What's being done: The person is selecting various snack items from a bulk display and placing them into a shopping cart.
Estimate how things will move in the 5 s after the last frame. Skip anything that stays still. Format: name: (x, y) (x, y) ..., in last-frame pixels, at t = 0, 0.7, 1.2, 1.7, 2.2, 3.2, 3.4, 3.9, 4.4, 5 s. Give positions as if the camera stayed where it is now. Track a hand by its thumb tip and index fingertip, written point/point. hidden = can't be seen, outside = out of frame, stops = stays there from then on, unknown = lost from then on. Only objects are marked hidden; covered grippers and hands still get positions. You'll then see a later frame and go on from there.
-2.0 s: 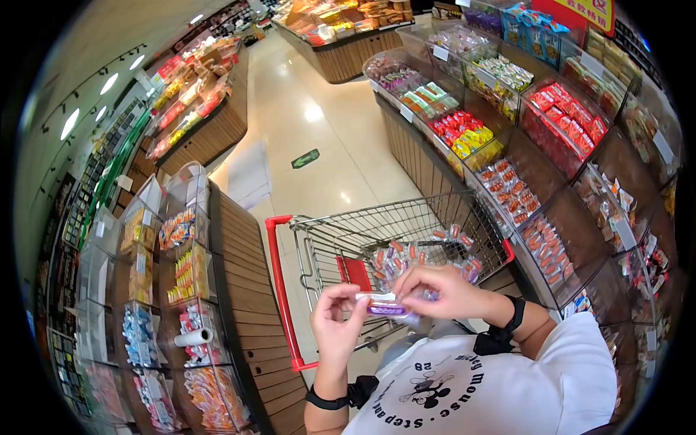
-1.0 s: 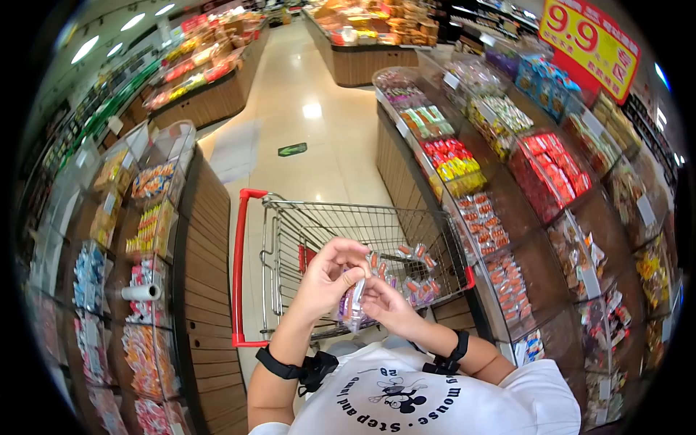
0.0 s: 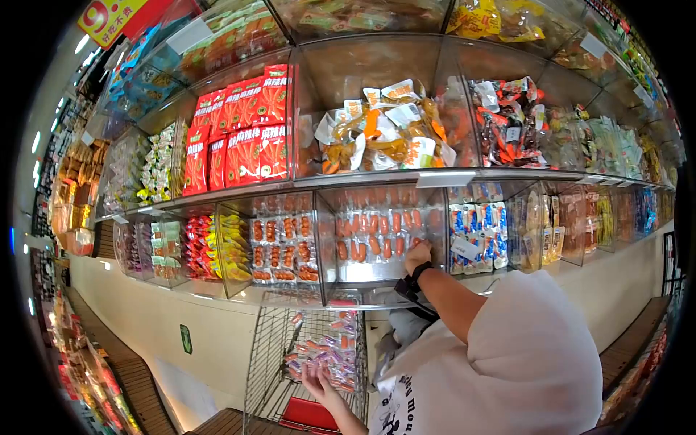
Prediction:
sausage snack packet with purple label: hidden hidden (271, 322) (293, 308) (260, 419) outside outside (310, 317) (341, 272) (344, 269)
left hand: (319, 374)/(305, 366) (327, 399)/(317, 394) (339, 423)/(333, 421) (343, 422)/(337, 418) (287, 434)/(282, 427) outside outside (285, 417)/(272, 407) (318, 413)/(308, 410) (322, 411)/(311, 408)
right hand: (413, 246)/(419, 241) (402, 239)/(416, 235) (299, 333)/(299, 326) (299, 308)/(301, 300) (273, 410)/(263, 403) outside outside (320, 316)/(313, 307) (342, 270)/(345, 272) (344, 270)/(349, 271)

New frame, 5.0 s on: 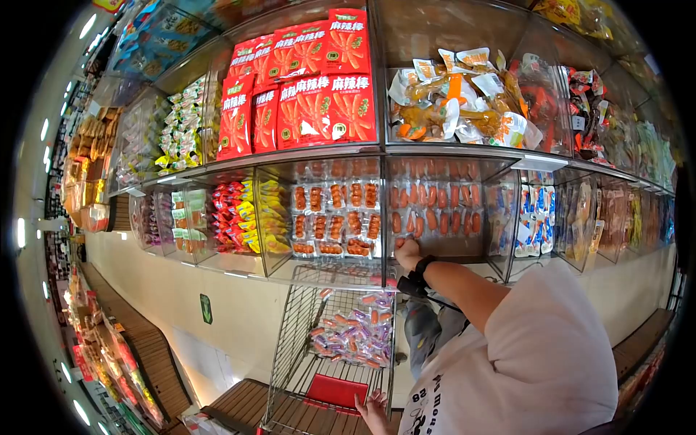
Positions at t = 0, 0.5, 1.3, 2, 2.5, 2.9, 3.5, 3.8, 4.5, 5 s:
sausage snack packet with purple label: (351, 275) (351, 275) (351, 275) (341, 284) (343, 296) (322, 422) outside outside (450, 311) (439, 295)
left hand: (368, 399)/(355, 395) (375, 401)/(363, 394) (367, 410)/(361, 407) (376, 406)/(373, 405) (381, 405)/(377, 403) (310, 430)/(306, 418) outside outside (435, 322)/(430, 323) (431, 288)/(432, 276)
right hand: (398, 244)/(402, 246) (396, 245)/(397, 246) (338, 316)/(332, 304) (347, 287)/(345, 280) (344, 296)/(342, 295) (334, 413)/(329, 418) outside outside (462, 299)/(443, 314) (439, 285)/(439, 291)

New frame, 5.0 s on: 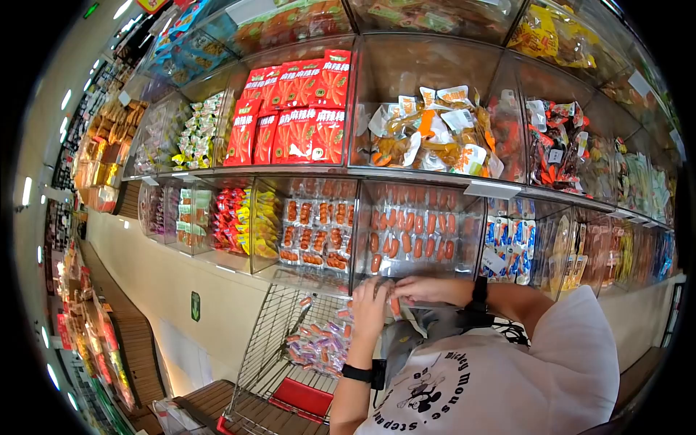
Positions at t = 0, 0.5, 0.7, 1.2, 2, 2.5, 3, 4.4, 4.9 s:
sausage snack packet with purple label: (393, 303) (390, 267) stops
sausage snack packet with purple label: (306, 301) (306, 301) (306, 301) (306, 301) (306, 301) (306, 301) (318, 309) (357, 414) (403, 389)
left hand: (384, 295)/(386, 284) (347, 361)/(337, 350) (344, 381)/(334, 370) (341, 388)/(332, 377) (330, 413)/(324, 409) (330, 417)/(324, 413) (330, 416)/(323, 410) outside/(290, 413) outside/(350, 426)
right hand: (393, 295)/(395, 302) (388, 264)/(393, 271) (386, 263)/(393, 268) (383, 260)/(386, 263) (368, 266)/(369, 264) (299, 315)/(294, 310) (318, 319)/(316, 314) (374, 429)/outside (400, 401)/(397, 420)

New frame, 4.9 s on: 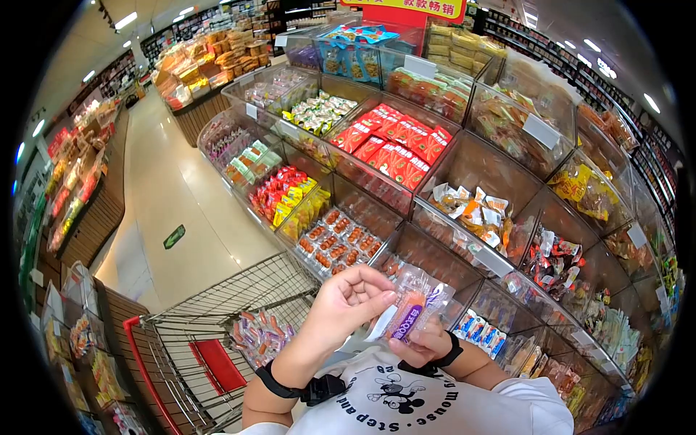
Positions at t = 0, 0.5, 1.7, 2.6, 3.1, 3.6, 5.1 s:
sausage snack packet with purple label: (408, 311) (401, 268) (390, 309) hidden hidden hidden hidden
sausage snack packet with purple label: hidden hidden hidden (294, 319) (280, 317) (239, 323) (376, 284)
left hand: (393, 299)/(388, 283) (358, 286)/(361, 279) (281, 363)/(280, 358) (235, 382)/(233, 377) (235, 381)/(234, 375) (239, 332)/(236, 319) (371, 286)/(370, 276)
right hand: (387, 338)/(387, 342) (392, 275)/(404, 264) (386, 309)/(389, 313) (299, 321)/(301, 316) (283, 315)/(285, 314) (250, 313)/(236, 306) (390, 280)/(382, 277)

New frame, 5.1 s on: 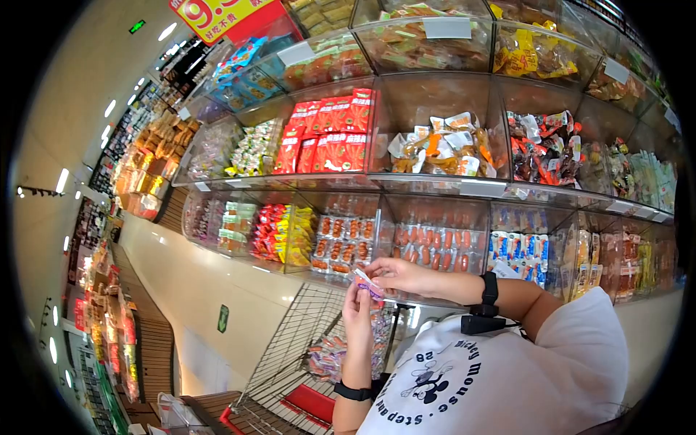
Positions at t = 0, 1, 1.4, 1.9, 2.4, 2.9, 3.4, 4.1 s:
sausage snack packet with purple label: (369, 286) (435, 280) (432, 279) hidden hidden hidden hidden hidden
sausage snack packet with purple label: hidden hidden hidden hidden hidden (360, 327) (296, 370) (306, 352)
left hand: (365, 291)/(362, 280) (361, 364)/(360, 361) (354, 371)/(355, 369) (332, 415)/(331, 415) (330, 416)/(329, 415) (334, 417)/(333, 416) (291, 380)/(291, 379) (288, 357)/(278, 346)
right hand: (374, 280)/(369, 279) (427, 283)/(430, 285) (429, 278)/(430, 280) (412, 283)/(417, 280) (350, 322)/(346, 318) (360, 325)/(357, 322) (302, 359)/(303, 357) (328, 332)/(311, 332)

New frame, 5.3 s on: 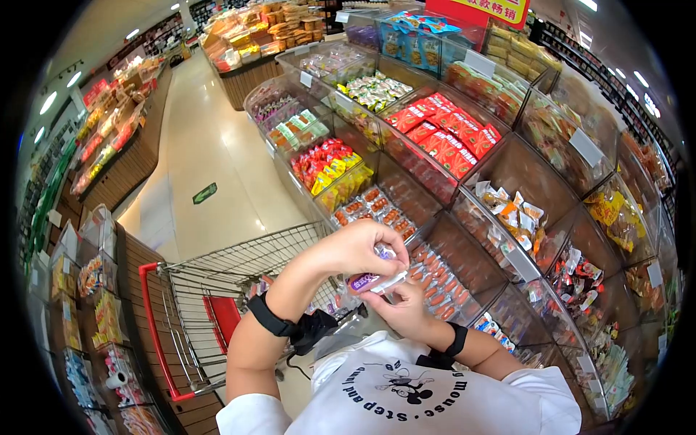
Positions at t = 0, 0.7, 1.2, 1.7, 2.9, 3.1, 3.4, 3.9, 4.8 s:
sausage snack packet with purple label: (375, 277) (378, 290) (383, 288) (413, 280) (422, 312) (421, 312) (422, 310) (422, 310) hidden
left hand: (393, 271)/(399, 264) (404, 285)/(405, 277) (404, 278)/(410, 273) (413, 277)/(417, 268) (355, 248)/(351, 237) (379, 261)/(375, 251) (390, 269)/(385, 258) (272, 196)/(267, 178) (262, 319)/(264, 318)
right hand: (364, 297)/(367, 289) (366, 308)/(368, 302) (371, 306)/(379, 304) (425, 278)/(421, 272) (425, 305)/(425, 313) (427, 305)/(427, 312) (425, 303)/(423, 309) (422, 306)/(421, 310) (398, 272)/(402, 268)

